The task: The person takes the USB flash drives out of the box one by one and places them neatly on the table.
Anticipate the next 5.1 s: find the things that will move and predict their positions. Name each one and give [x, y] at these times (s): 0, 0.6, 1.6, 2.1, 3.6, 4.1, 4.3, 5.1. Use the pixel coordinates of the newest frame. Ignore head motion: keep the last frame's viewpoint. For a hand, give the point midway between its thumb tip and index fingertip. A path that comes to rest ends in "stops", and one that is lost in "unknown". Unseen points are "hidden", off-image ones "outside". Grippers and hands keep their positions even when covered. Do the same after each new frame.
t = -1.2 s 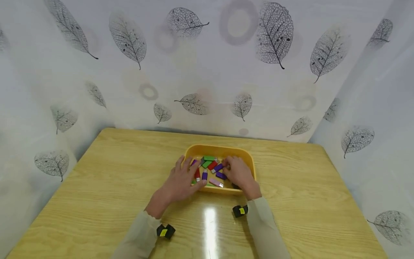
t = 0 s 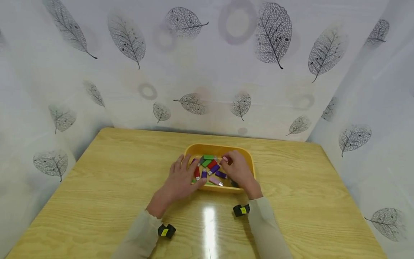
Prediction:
pink USB flash drive: [225, 159] [237, 153] [244, 162] [242, 166] [236, 207] stops
right hand: [221, 161] [233, 153] [241, 159] [241, 165] [231, 213] stops

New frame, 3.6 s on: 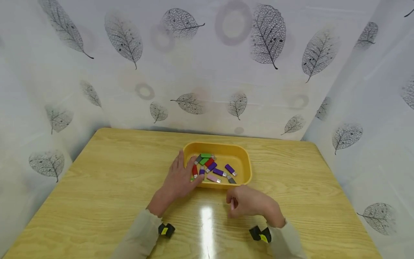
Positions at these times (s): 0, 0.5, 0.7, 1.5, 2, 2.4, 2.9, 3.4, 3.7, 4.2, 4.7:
right hand: [228, 211] [229, 212] [228, 211] [231, 210] [230, 210] [230, 210] [229, 210] [229, 201] [229, 197] [230, 179] [219, 163]

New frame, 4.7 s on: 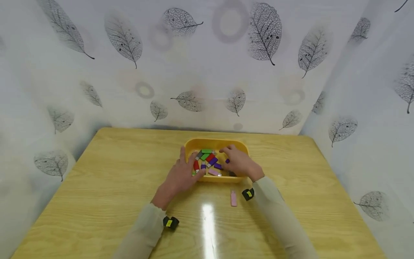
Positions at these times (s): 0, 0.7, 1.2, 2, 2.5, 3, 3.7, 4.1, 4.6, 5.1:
right hand: [220, 159] [215, 162] [214, 165] [213, 166] [213, 167] [215, 167] [215, 169] [215, 169] [215, 168] [218, 162]

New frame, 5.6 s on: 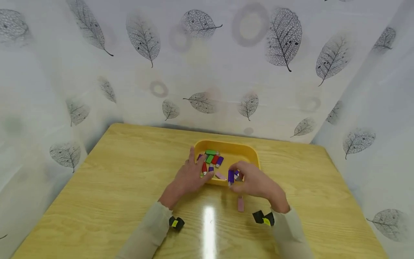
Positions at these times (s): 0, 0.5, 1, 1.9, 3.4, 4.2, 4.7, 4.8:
purple USB flash drive: [231, 178] [229, 206] stops
right hand: [230, 182] [228, 211] [224, 210] [225, 210] [232, 171] [227, 172] stops

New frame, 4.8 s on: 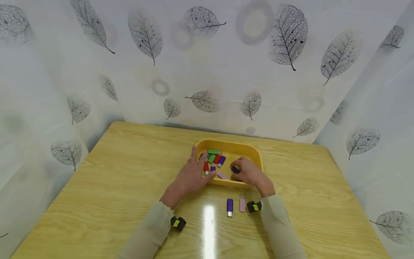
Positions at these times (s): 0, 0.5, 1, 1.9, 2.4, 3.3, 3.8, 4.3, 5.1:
purple USB flash drive: [235, 170] [236, 170] [235, 169] [234, 168] [235, 169] [235, 165] [236, 165] [234, 171] [233, 179]

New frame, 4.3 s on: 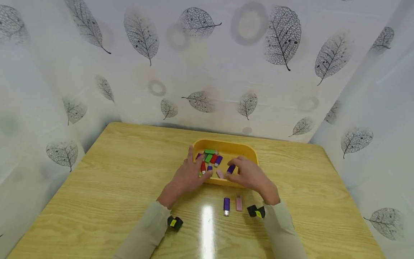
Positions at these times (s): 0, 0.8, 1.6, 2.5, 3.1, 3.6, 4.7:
purple USB flash drive: [230, 170] [229, 178] [227, 185] [218, 204] [213, 204] [213, 202] [213, 199]
right hand: [226, 172] [226, 181] [222, 189] [215, 208] [211, 208] [210, 208] [218, 174]

